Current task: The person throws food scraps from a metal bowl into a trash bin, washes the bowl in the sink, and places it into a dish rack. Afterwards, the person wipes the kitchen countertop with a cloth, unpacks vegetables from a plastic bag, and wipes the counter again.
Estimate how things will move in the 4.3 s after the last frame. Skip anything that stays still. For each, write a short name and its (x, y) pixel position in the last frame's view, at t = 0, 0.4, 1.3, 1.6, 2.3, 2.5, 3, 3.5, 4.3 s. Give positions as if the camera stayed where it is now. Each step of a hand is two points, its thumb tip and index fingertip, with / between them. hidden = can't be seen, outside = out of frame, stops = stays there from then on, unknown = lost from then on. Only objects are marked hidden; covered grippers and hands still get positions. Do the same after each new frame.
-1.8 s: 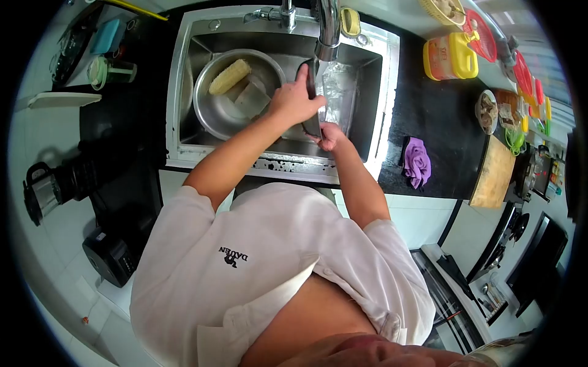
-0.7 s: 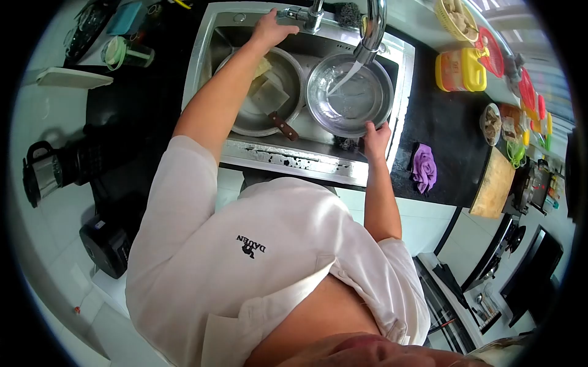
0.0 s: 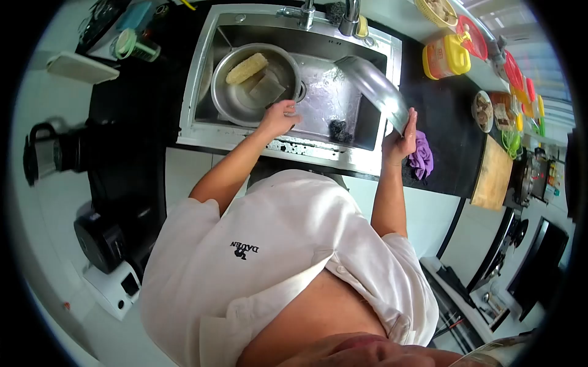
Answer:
shiny steel bowl: (375, 92) (363, 103) (326, 112) (359, 125) (395, 149) (416, 167) (411, 225) (424, 202) (425, 186)
pull-out dish rack drawer: hidden hidden (444, 207) (438, 195) (435, 196) (431, 202) (431, 220) stops
left hand: (300, 118)/(293, 103) (319, 143)/(305, 127) (304, 140)/(303, 133) (341, 156)/(339, 148) (371, 180)/(370, 168) (392, 189)/(394, 177) (405, 225)/(402, 222) (405, 216)/(396, 211) (376, 209)/(370, 207)
right hand: (405, 120)/(416, 111) (397, 122)/(401, 106) (421, 192)/(412, 192) (439, 197)/(427, 184) (439, 199)/(427, 186) (432, 206)/(425, 197) (425, 243)/(414, 239) (424, 216)/(420, 219) (414, 192)/(416, 188)

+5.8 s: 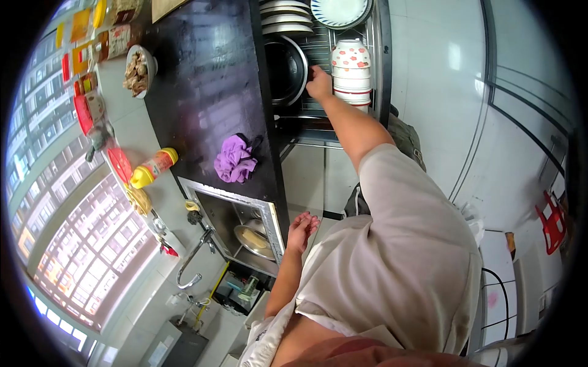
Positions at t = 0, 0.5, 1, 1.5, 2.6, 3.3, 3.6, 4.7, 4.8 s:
purple cloth: (235, 159) (235, 159) (235, 159) (235, 159) (235, 159) (205, 74) (190, 29) (204, 174) (203, 187)
left hand: (308, 217)/(309, 213) (306, 213)/(306, 209) (308, 215)/(308, 211) (309, 215)/(308, 210) (329, 238)/(331, 237) (356, 232)/(357, 229) (331, 239)/(333, 237) (367, 229)/(370, 226) (345, 239)/(349, 236)
right hand: (307, 79)/(309, 70) (315, 60)/(316, 67) (310, 67)/(313, 62) (307, 66)/(310, 66) (245, 146)/(242, 139) (196, 103)/(186, 97) (167, 52)/(166, 42) (202, 190)/(196, 186) (198, 201)/(192, 197)

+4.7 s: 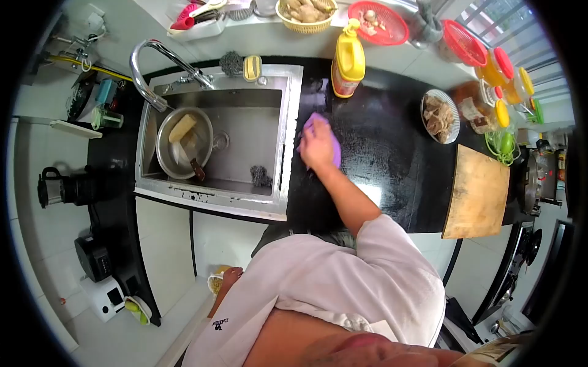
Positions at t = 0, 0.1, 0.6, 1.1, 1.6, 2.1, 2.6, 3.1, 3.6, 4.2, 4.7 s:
purple cloth: (321, 139) (312, 144) (308, 148) (308, 148) (310, 140) (389, 99) (270, 144) (338, 72) (352, 114) (255, 144) (314, 173)
yellow detergent bottle: (347, 64) (347, 64) (346, 70) (275, 60) (284, 56) stops
left hand: (241, 269)/(241, 268) (241, 266)/(240, 265) (245, 251)/(245, 249) (249, 266)/(250, 266) (250, 261)/(251, 260) (240, 263)/(241, 263) (245, 262)/(245, 263) (246, 269)/(246, 269) (239, 266)/(239, 266) (230, 263)/(231, 262) (237, 255)/(238, 254)
right hand: (306, 137)/(310, 128) (301, 138)/(306, 129) (348, 58)/(357, 47) (279, 52)/(279, 38) (301, 168)/(296, 147) (375, 97)/(386, 87) (269, 156)/(263, 148) (330, 76)/(332, 63) (349, 126)/(344, 113) (254, 140)/(253, 129) (306, 194)/(301, 179)

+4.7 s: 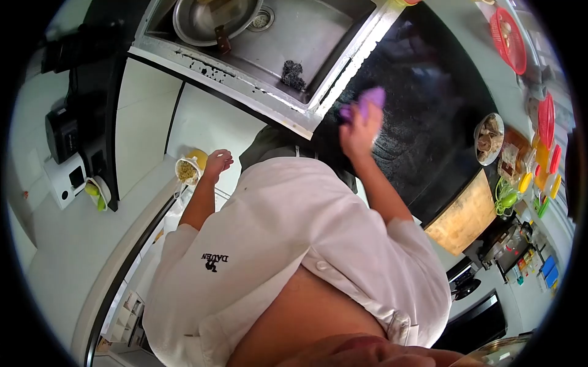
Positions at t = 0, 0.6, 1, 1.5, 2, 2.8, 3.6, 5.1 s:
purple cloth: (365, 106) (395, 113) (395, 138) (395, 138) (395, 138) (489, 111) (444, 114) (414, 201)
striped plate of meat: (489, 139) (489, 139) (490, 139) (480, 118) (447, 52) stops
left hand: (229, 153)/(229, 152) (242, 154)/(241, 152) (265, 151)/(262, 150) (262, 168)/(261, 167) (260, 169)/(258, 167) (267, 171)/(266, 170) (267, 177)/(262, 174) (302, 202)/(299, 196)
right hand: (349, 125)/(354, 107) (395, 129)/(399, 118) (475, 151)/(477, 146) (469, 137)/(477, 128) (447, 83)/(448, 73) (489, 110)/(493, 108) (448, 138)/(454, 129) (424, 217)/(429, 207)

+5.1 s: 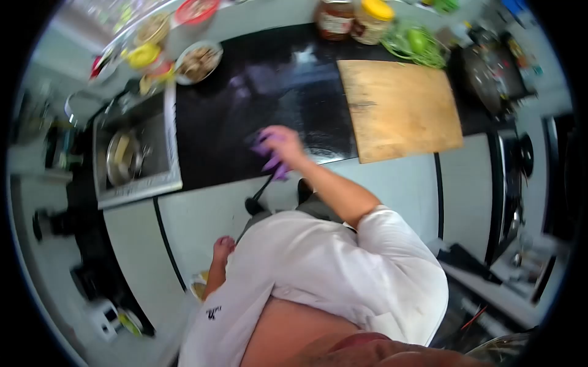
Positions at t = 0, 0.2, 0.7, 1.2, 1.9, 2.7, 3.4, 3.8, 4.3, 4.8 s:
purple cloth: (269, 150) (321, 116) (321, 93) (172, 175) (174, 179) (174, 155) (209, 121) (288, 111) (296, 54) (296, 54)
left hand: (229, 238)/(229, 236) (236, 239)/(234, 239) (232, 264)/(233, 264) (207, 278)/(209, 278) (204, 267)/(206, 266) (209, 274)/(212, 273) (208, 255)/(210, 254) (213, 227)/(214, 224) (332, 157)/(326, 155) (370, 149)/(353, 149)
right hand: (265, 147)/(260, 137) (314, 109)/(315, 98) (297, 103)/(301, 94) (152, 176)/(146, 172) (161, 193)/(154, 194) (149, 165)/(146, 161) (185, 137)/(177, 129) (286, 82)/(283, 85) (431, 111)/(439, 113) (452, 135)/(454, 146)

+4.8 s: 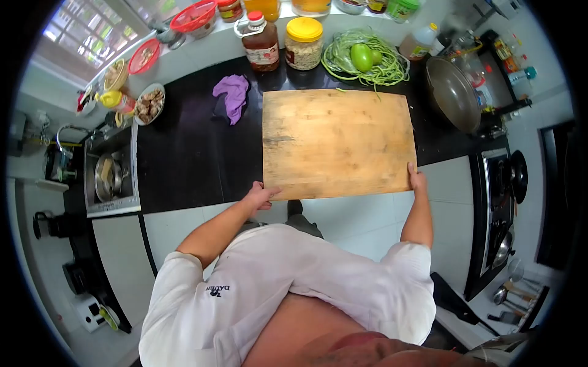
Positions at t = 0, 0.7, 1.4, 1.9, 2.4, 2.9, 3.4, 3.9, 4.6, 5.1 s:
wooden cutting board: (338, 143) (291, 159) (186, 149) (127, 177) (70, 192) (43, 185) (42, 178) (43, 181) (44, 182) (44, 177)
left hand: (280, 189)/(269, 188) (158, 169)/(163, 195) (86, 193)/(95, 188) (74, 228)/(78, 220) (81, 244)/(82, 239) (81, 216)/(80, 212) (66, 205)/(75, 198) (60, 198)/(63, 191) (60, 189)/(63, 185) (56, 185)/(59, 183)
right hand: (408, 164)/(415, 175) (440, 154)/(434, 149) (289, 123)/(302, 112) (127, 101)/(144, 91) unknown

